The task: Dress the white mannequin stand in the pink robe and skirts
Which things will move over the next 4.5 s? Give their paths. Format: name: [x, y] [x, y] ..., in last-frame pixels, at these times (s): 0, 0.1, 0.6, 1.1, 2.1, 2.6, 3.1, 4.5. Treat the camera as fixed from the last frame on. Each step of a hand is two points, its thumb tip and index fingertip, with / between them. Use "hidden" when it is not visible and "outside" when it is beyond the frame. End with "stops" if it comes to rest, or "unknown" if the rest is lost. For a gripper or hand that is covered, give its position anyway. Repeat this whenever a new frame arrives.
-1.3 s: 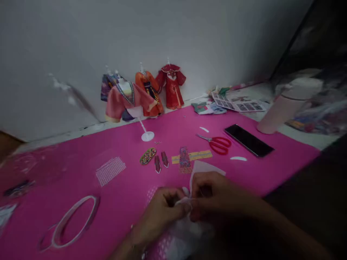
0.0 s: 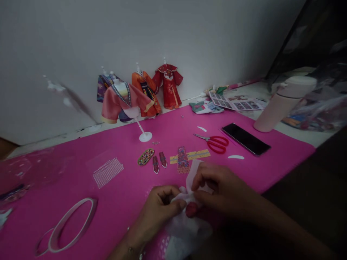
sheer white and pink skirt: [189, 212] [188, 213] [186, 217] [186, 220] [187, 216] [188, 212] [189, 216] [188, 213]
left hand: [190, 203]/[180, 209] [189, 203]/[180, 209] [189, 203]/[183, 210] [189, 206]/[185, 212] [187, 201]/[181, 207] [184, 198]/[179, 203] [186, 202]/[180, 207] [182, 194]/[184, 195]
right hand: [197, 196]/[193, 193] [196, 203]/[195, 206] [194, 206]/[195, 216] [196, 206]/[198, 214] [192, 204]/[195, 203] [201, 191]/[197, 193] [194, 196]/[193, 197] [197, 192]/[194, 195]

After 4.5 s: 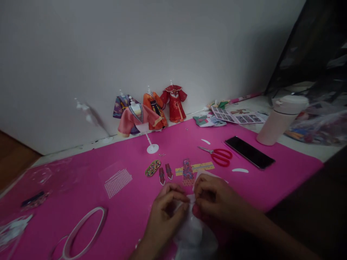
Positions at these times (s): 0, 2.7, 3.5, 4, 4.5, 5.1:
sheer white and pink skirt: [194, 224] [192, 228] [195, 233] [203, 249] [203, 255] outside
left hand: [188, 204]/[189, 205] [140, 225]/[145, 227] [182, 212]/[182, 217] [200, 229]/[197, 231] [202, 238]/[197, 246] [206, 247]/[199, 251]
right hand: [202, 203]/[200, 206] [209, 199]/[210, 205] [207, 201]/[201, 203] [200, 218]/[204, 224] [205, 231]/[209, 234] [212, 241]/[209, 238]

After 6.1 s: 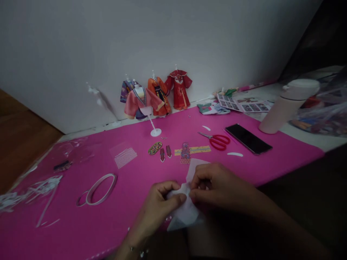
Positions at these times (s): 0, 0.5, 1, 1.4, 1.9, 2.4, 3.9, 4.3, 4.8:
sheer white and pink skirt: [187, 204] [186, 204] [187, 203] [187, 204] [188, 203] [189, 203] [189, 205] [188, 203] [180, 195]
left hand: [186, 197]/[181, 199] [187, 198]/[181, 201] [187, 199]/[181, 203] [189, 197]/[184, 201] [188, 198]/[184, 204] [188, 199]/[184, 204] [186, 195]/[183, 201] [184, 193]/[181, 198] [166, 177]/[165, 179]
right hand: [193, 195]/[193, 197] [193, 196]/[193, 198] [195, 197]/[194, 198] [195, 197]/[193, 198] [196, 196]/[194, 198] [197, 197]/[195, 199] [200, 193]/[201, 200] [198, 191]/[194, 193] [199, 178]/[196, 181]

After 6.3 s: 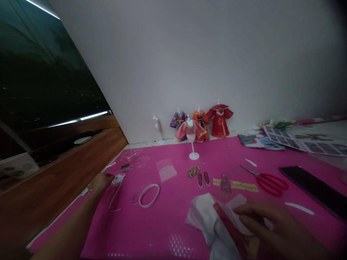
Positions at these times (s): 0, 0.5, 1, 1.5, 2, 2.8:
sheer white and pink skirt: [220, 224] [219, 220] [221, 217] [226, 222] [219, 223] [219, 213]
left hand: [115, 173]/[112, 175] [116, 175]/[111, 178] [145, 156]/[143, 158] [196, 215]/[193, 219] [212, 226]/[206, 233] [185, 199]/[188, 201]
right hand: [239, 218]/[232, 221] [240, 214]/[242, 228] [247, 212]/[244, 222] [260, 231]/[251, 228] [234, 217]/[232, 221] [253, 194]/[249, 195]

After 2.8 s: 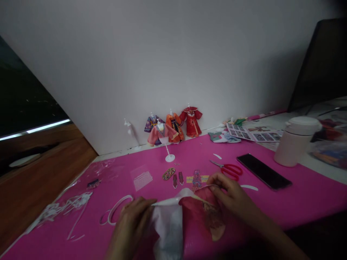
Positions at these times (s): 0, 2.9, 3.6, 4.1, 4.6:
sheer white and pink skirt: [183, 213] [185, 223] [228, 198] stops
white mannequin stand with pink robe: [163, 134] [134, 151] [161, 184] [162, 210] [158, 230]
left hand: [154, 207]/[159, 208] [129, 128]/[126, 133] [155, 162]/[151, 163] [146, 193]/[142, 194] [145, 216]/[143, 223]
right hand: [212, 187]/[209, 189] [224, 206]/[217, 207] [197, 245]/[191, 207] [206, 255]/[196, 243] [211, 247]/[201, 246]

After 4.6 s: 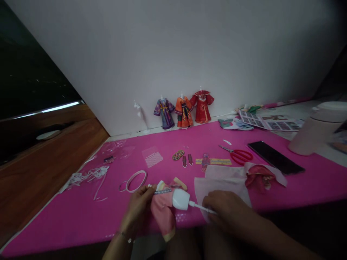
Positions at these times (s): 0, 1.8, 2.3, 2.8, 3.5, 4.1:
left hand: [160, 185]/[157, 191] [161, 218]/[168, 205] [166, 216]/[172, 207] [168, 216]/[172, 207] [156, 213]/[161, 206] [161, 209]/[168, 202]

